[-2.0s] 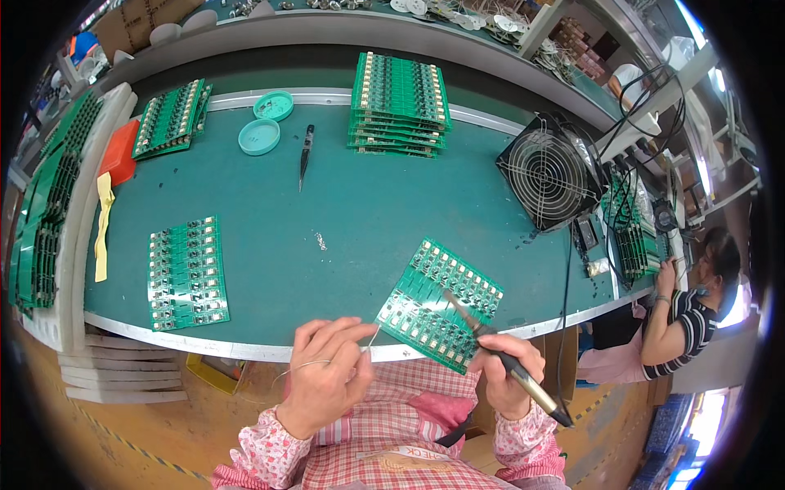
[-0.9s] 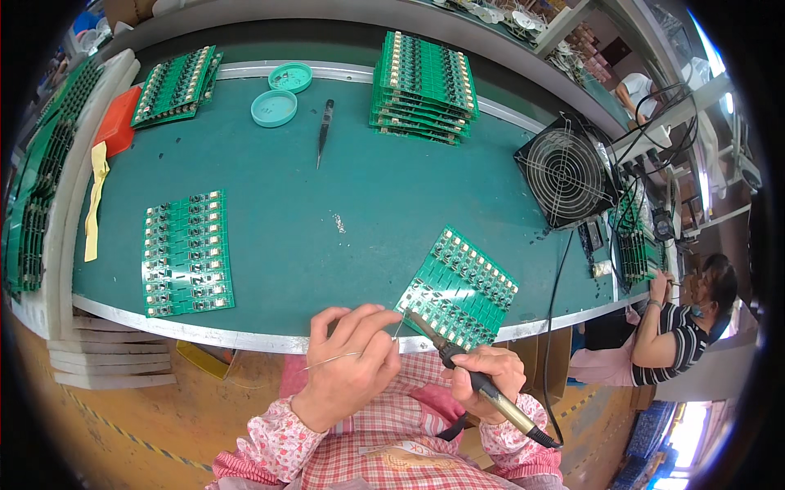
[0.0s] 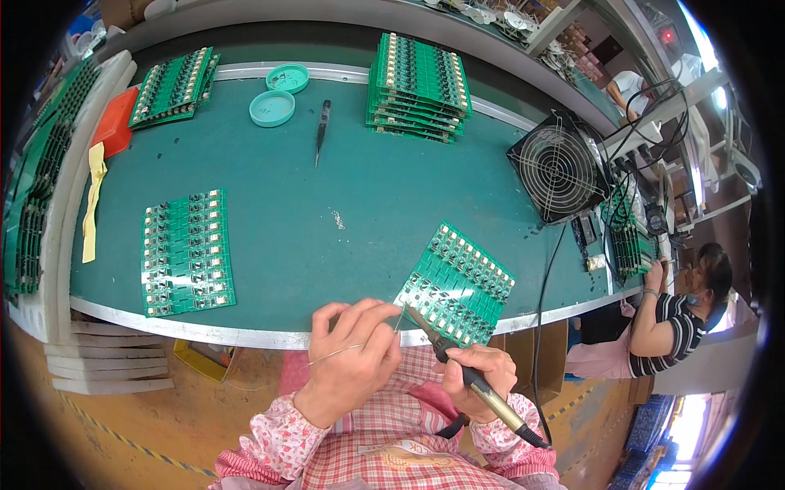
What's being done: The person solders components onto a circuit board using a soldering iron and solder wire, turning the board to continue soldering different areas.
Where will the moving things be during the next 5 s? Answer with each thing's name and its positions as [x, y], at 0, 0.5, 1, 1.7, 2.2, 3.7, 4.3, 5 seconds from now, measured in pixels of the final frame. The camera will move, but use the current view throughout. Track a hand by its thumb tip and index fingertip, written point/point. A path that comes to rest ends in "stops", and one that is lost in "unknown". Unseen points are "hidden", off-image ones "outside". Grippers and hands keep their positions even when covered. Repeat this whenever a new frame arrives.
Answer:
soldering iron with black and gold handle: [469, 374] [451, 388] [488, 375] [451, 390] [499, 371] [509, 308] [505, 296] [507, 362]
thin silver solder wire: [356, 347] [353, 345] [359, 347] [358, 345] [359, 344] [359, 335] [362, 331] [370, 342]
right hand: [438, 364]/[453, 353] [429, 373]/[437, 363] [459, 366]/[475, 355] [431, 378]/[440, 369] [475, 362]/[484, 356] [506, 293]/[501, 301] [495, 286]/[493, 293] [487, 351]/[493, 345]

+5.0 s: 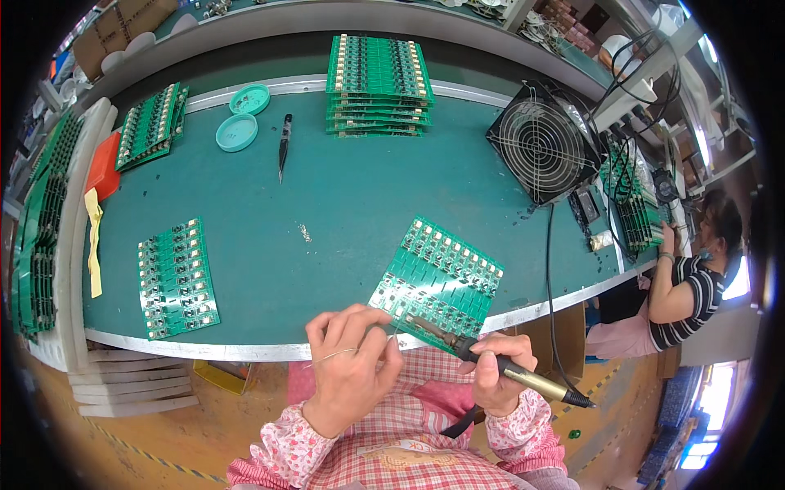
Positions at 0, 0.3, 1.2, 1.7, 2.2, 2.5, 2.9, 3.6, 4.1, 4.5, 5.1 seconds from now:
soldering iron with black and gold handle: [497, 363] [483, 367] [493, 374] [498, 320] [495, 305] [496, 312] [502, 317] [510, 353] [514, 301] [497, 305] [471, 304]
thin silver solder wire: [351, 349] [352, 348] [349, 346] [351, 343] [351, 343] [351, 341] [349, 344] [344, 351] [335, 349] [326, 358] [328, 359]
green circuit board panel: [437, 284] [437, 284] [437, 284] [437, 284] [437, 284] [437, 284] [437, 284] [437, 284] [432, 287] [416, 286] [410, 282]
left hand: [386, 345]/[380, 349] [386, 342]/[382, 342] [386, 342]/[380, 346] [386, 339]/[381, 343] [389, 339]/[382, 344] [390, 335]/[383, 340] [385, 338]/[381, 340] [379, 343]/[374, 351] [372, 342]/[367, 351] [365, 349]/[358, 358] [357, 335]/[355, 345]
right hand: [473, 352]/[480, 345] [454, 361]/[466, 353] [468, 364]/[473, 360] [480, 308]/[481, 311] [483, 291]/[483, 300] [479, 301]/[480, 307] [484, 307]/[486, 310] [496, 345]/[494, 340] [500, 302]/[503, 289] [483, 300]/[484, 284] [451, 297]/[459, 287]

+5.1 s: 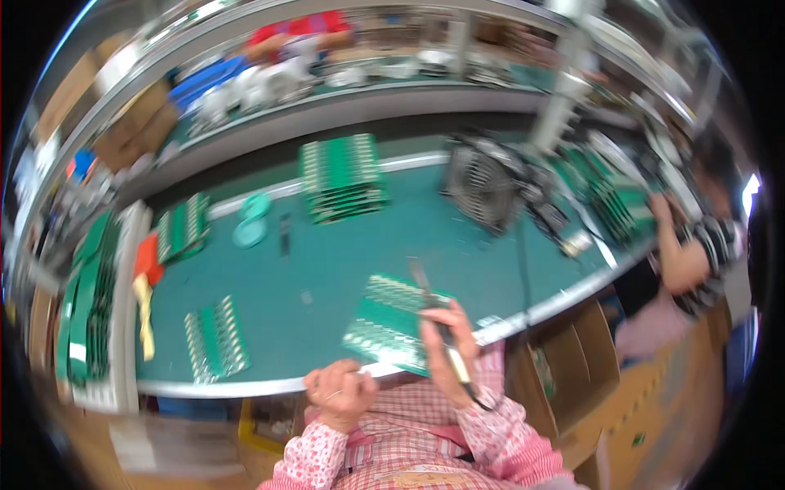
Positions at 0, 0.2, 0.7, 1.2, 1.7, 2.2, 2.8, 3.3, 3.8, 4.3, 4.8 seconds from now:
soldering iron with black and gold handle: [442, 328] [415, 326] [401, 355] [411, 362] [409, 348] [446, 377] [430, 388] [419, 399] [419, 406] [446, 390] [436, 398]
thin silver solder wire: [336, 393] [323, 372] [330, 389] [342, 389] [329, 384] [342, 382] [343, 380] [345, 376] [340, 377] [345, 379] [347, 376]
green circuit board panel: [395, 323] [385, 311] [394, 318] stops
left hand: [358, 372]/[357, 380] [342, 362]/[339, 367] [356, 377]/[357, 377] [376, 388]/[369, 386] [362, 377]/[353, 383] [367, 371]/[361, 373] [368, 370]/[362, 371] [371, 366]/[364, 368] [368, 369]/[361, 371] [373, 374]/[367, 373] [373, 372]/[368, 368]
right hand: [423, 326]/[426, 317] [399, 318]/[402, 309] [386, 369]/[380, 356] [402, 377]/[395, 367] [397, 366]/[383, 347] [427, 377]/[431, 366] [410, 385]/[410, 372] [403, 392]/[396, 379] [403, 400]/[398, 388] [426, 383]/[434, 374] [417, 389]/[418, 378]

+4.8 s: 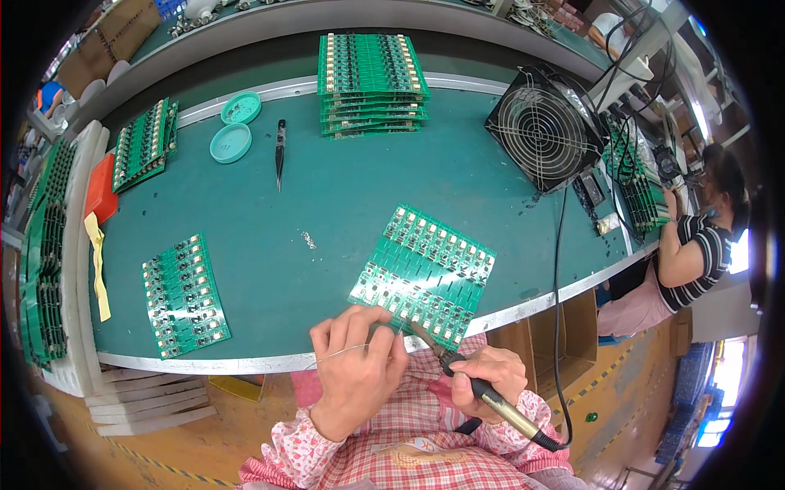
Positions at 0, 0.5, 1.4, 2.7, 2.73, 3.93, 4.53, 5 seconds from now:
soldering iron with black and gold handle: [476, 385] [459, 397] [483, 387] [498, 389] [498, 389] [507, 396] [496, 398] [476, 410]
thin silver solder wire: [359, 345] [356, 345] [367, 345] [376, 348] [376, 348] [374, 344] [386, 348] [384, 347]
left hand: [391, 341]/[388, 338] [388, 340]/[386, 341] [400, 343]/[398, 340] [409, 348]/[406, 345] [409, 348]/[405, 345] [408, 345]/[404, 345] [419, 349]/[417, 344] [415, 351]/[413, 346]
right hand: [449, 371]/[459, 362] [439, 383]/[441, 380] [458, 376]/[469, 368] [474, 379]/[484, 372] [472, 380]/[483, 372] [481, 387]/[491, 382] [471, 388]/[481, 381] [458, 396]/[463, 390]

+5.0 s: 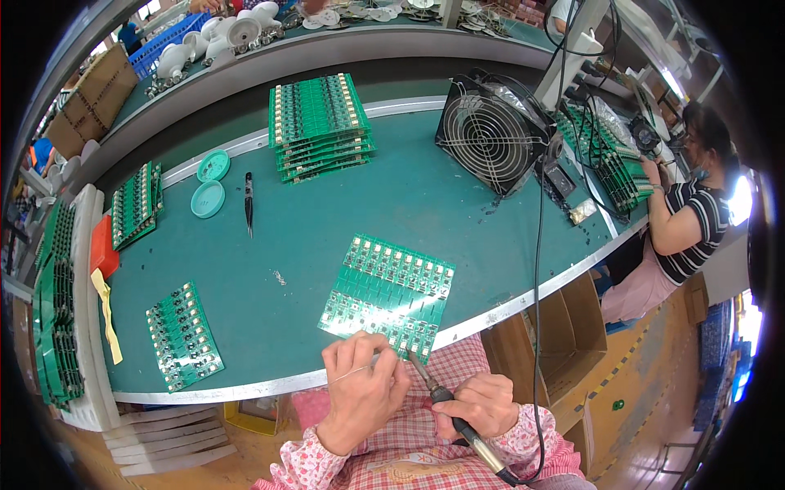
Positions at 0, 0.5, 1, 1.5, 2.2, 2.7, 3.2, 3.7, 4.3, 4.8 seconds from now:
soldering iron with black and gold handle: [456, 419] [520, 388] [483, 400] [486, 385] [472, 405] [452, 423] [518, 397] [586, 185] [456, 375] [480, 365]
thin silver solder wire: [363, 366] [361, 369] [367, 390] [355, 391] [359, 385] [362, 381] [358, 379] [348, 370] [376, 413] [325, 392]
green circuit board panel: [388, 296] [388, 296] [388, 296] [388, 296] [388, 296] [388, 296] [388, 296] [386, 298] [371, 303] [371, 303]
left hand: [394, 368]/[390, 363] [411, 369]/[391, 371] [402, 383]/[397, 380] [397, 385]/[392, 387] unknown
right hand: [439, 407]/[439, 400] [498, 385]/[503, 376] [455, 392]/[458, 383] [459, 378]/[465, 370] [453, 397]/[458, 390] [434, 409]/[434, 402] [494, 387]/[498, 381] [577, 175]/[581, 165] [446, 381]/[437, 374] [447, 371]/[447, 355]

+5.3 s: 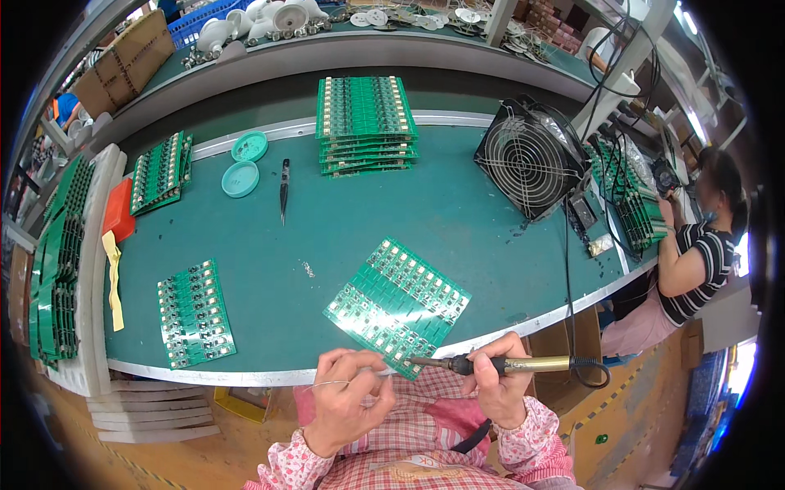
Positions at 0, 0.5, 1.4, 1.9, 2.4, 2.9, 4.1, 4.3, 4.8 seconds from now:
soldering iron with black and gold handle: [493, 365] [490, 366] [472, 314] [465, 321] [468, 356] [493, 403] [451, 427] [448, 425] [492, 416]
thin silver solder wire: [343, 382] [348, 379] [352, 378] [351, 386] [345, 398] [356, 399] [358, 394] [358, 394] [367, 399]
left hand: [385, 383]/[375, 392] [387, 381]/[377, 391] [413, 383]/[381, 378] [404, 377]/[388, 371] [388, 386]/[384, 389] [390, 389]/[384, 401] [390, 389]/[386, 396] [388, 386]/[386, 393] [397, 393]/[391, 403]
right hand: [475, 357]/[479, 358] [465, 357]/[473, 360] [456, 316]/[462, 296] [442, 330]/[446, 306] [444, 369]/[445, 358] [472, 397]/[480, 389] [442, 425]/[443, 419] [440, 423]/[440, 417] [475, 414]/[477, 406]

